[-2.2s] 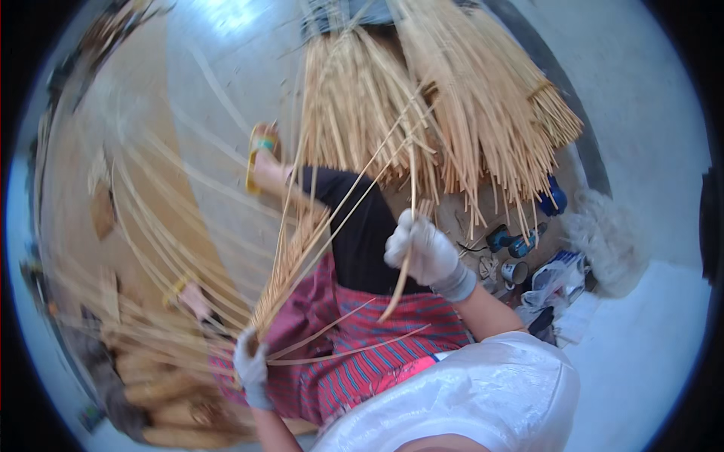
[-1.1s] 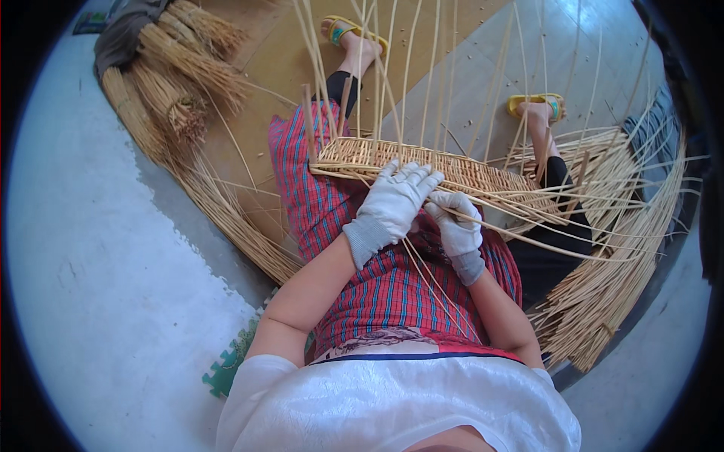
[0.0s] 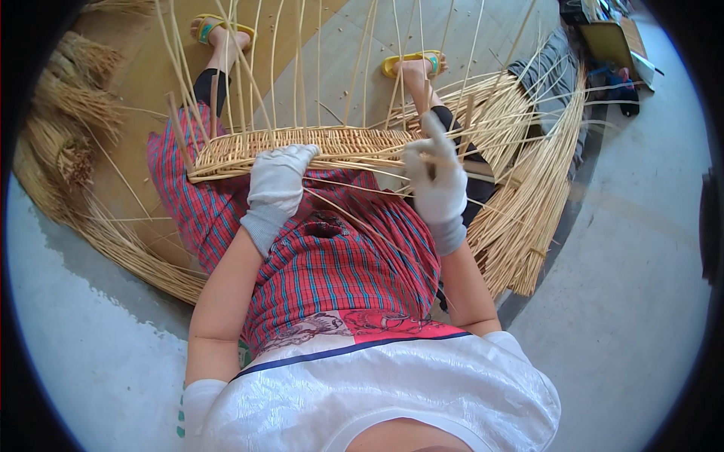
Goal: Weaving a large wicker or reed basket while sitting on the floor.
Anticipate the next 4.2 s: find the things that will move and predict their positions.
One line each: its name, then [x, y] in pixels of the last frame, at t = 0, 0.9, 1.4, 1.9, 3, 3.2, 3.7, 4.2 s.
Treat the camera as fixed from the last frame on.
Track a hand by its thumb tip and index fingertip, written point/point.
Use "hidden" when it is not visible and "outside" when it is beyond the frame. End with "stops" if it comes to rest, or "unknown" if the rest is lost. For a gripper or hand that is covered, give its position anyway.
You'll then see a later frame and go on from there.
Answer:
partly woven wicker basket: [328, 150] [321, 147] [322, 148] [344, 170] [331, 167] [331, 166] [312, 167] [329, 167]
left hand: [304, 162]/[311, 149] [325, 162]/[329, 135] [323, 166]/[338, 137] [311, 194]/[334, 170] [333, 174]/[341, 164] [331, 175]/[340, 164] [353, 188]/[357, 161] [354, 190]/[368, 169]
right hand: [404, 154]/[428, 110] [272, 43]/[274, 50] [364, 146]/[367, 142] [379, 206]/[386, 206] [429, 147]/[456, 109] [428, 145]/[453, 115] [304, 65]/[321, 56] [442, 226]/[438, 213]

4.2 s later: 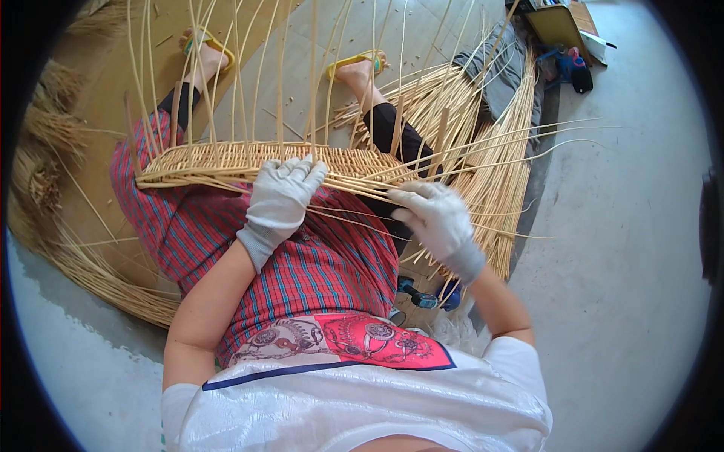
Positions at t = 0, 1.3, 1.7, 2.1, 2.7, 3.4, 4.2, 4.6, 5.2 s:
partly woven wicker basket: [277, 164] [276, 161] [276, 161] [282, 163] [295, 165] [294, 167] [294, 165] [299, 167] [315, 176]
left hand: [305, 186]/[319, 163] [314, 183]/[324, 156] [314, 179]/[328, 160] [344, 182]/[358, 155] [331, 182]/[342, 164] [346, 177]/[351, 155] [356, 181]/[372, 163] [353, 183]/[365, 171] [390, 201]/[404, 173]
right hand: [400, 211]/[395, 200] [382, 84]/[442, 20] [341, 80]/[348, 67] [332, 126]/[315, 107] [406, 192]/[383, 200] [407, 90]/[424, 79] [429, 202]/[422, 183] [461, 170]/[471, 154] [362, 55]/[363, 51]

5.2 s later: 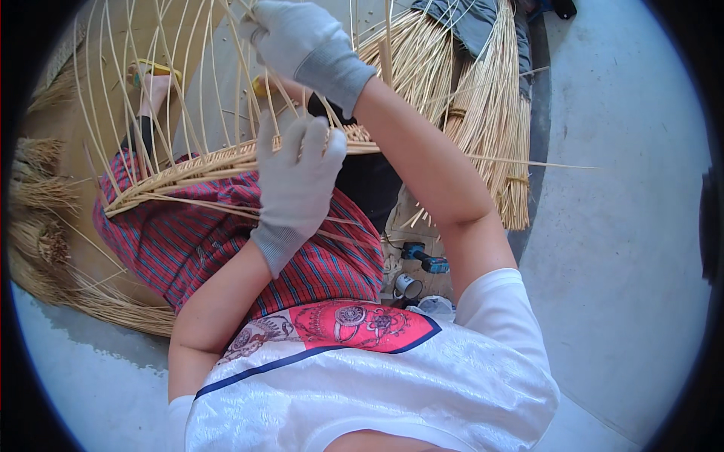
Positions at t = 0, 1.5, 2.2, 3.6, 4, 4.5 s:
partly woven wicker basket: [240, 162] [263, 157] [281, 159] [255, 187] [258, 120] [238, 138]
left hand: [336, 164]/[338, 130] [328, 152]/[340, 131] [375, 157]/[373, 133] [472, 249]/[458, 205] [224, 186]/[224, 152] [208, 181]/[210, 160]
right hand: [248, 31]/[256, 27] [352, 94]/[360, 69] [378, 161]/[390, 143] [419, 170]/[449, 170] [311, 163]/[303, 154] [278, 208]/[262, 188]

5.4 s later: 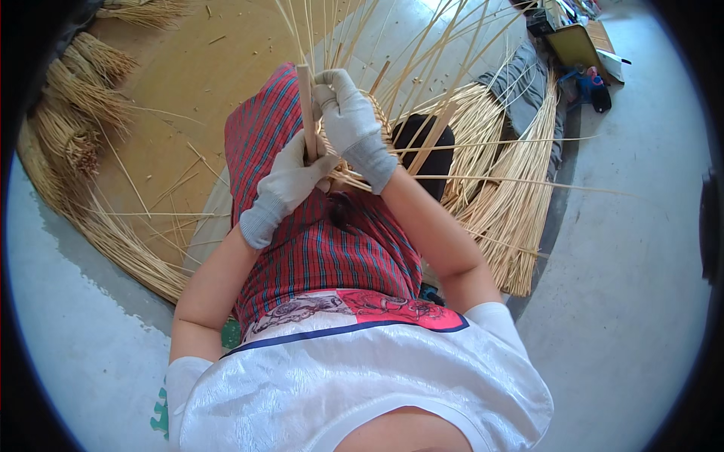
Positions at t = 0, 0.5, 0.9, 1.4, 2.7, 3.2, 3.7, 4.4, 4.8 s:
partly woven wicker basket: [360, 133] [347, 133] [350, 135] [352, 137] [333, 138] [340, 128] [335, 122] [315, 114] [321, 108]
left hand: [337, 157]/[323, 153] [340, 148]/[314, 157] [336, 147]/[309, 156] [336, 156]/[309, 153] [340, 178]/[361, 157] [344, 180]/[349, 161] [343, 164]/[351, 134] [360, 117]/[341, 96] [366, 116]/[359, 133]
right hand: [318, 93]/[317, 82] [382, 203]/[368, 179] [384, 231]/[372, 220] [458, 170]/[465, 158] [309, 45]/[303, 57] [381, 215]/[378, 198] [366, 72]/[383, 18] [365, 152]/[379, 143] [393, 145]/[379, 142]

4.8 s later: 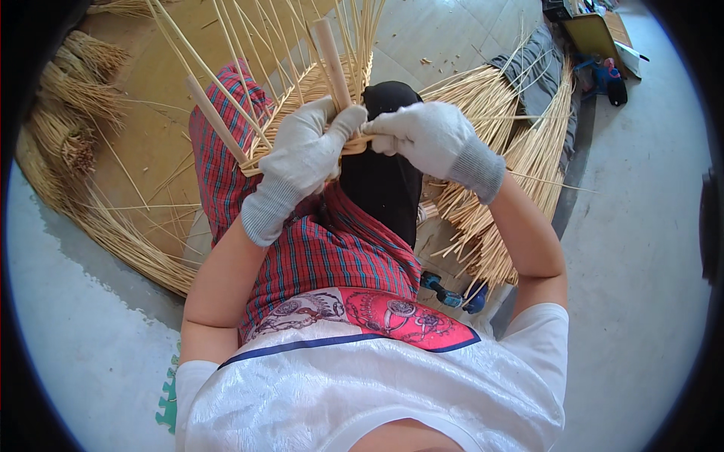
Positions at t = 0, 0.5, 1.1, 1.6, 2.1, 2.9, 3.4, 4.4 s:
partly woven wicker basket: [311, 102] [308, 102] [289, 169] [343, 137] [327, 129] [305, 122] [324, 124] [328, 121]
left hand: [361, 111]/[355, 128] [353, 153]/[358, 126] [243, 220]/[240, 208] [262, 200]/[256, 189] [244, 147]/[239, 134] [236, 139]/[238, 128] stops
right hand: [392, 142]/[378, 138] [358, 118]/[354, 30] [357, 137]/[365, 92] [396, 164]/[407, 148] [362, 142]/[359, 136] [241, 8]/outside [284, 106]/[283, 122] [299, 181]/[293, 178]

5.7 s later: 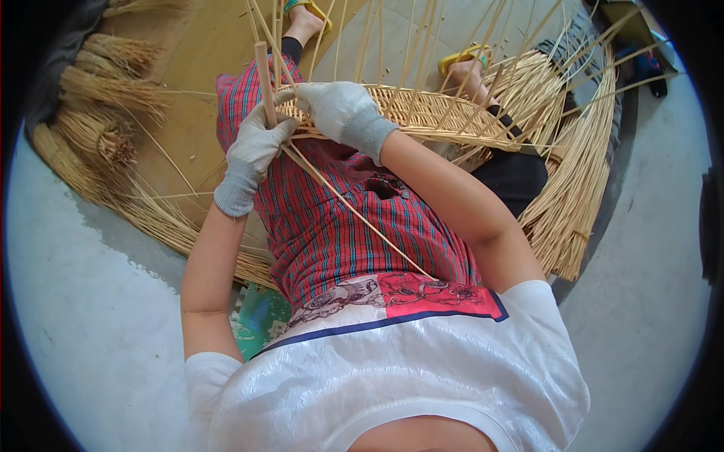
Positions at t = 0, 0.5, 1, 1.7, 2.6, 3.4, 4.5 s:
partly woven wicker basket: [407, 113] [415, 106] [359, 101] [345, 115] [400, 112] [369, 108] [366, 96]
long thin reed strand: hidden hidden hidden hidden [583, 233] [345, 272] [339, 238]
left hand: [295, 122]/[294, 96] [271, 116]/[268, 103] [251, 106]/[242, 113] [224, 116]/[221, 119] [290, 117]/[268, 87] [268, 133]/[288, 84] [285, 116]/[304, 94]
right hand: [304, 107]/[303, 100] [270, 110]/[273, 104] [525, 146]/[532, 133] [512, 156]/[509, 157] [519, 194]/[513, 194] [302, 196]/[272, 198] [297, 171]/[267, 155]

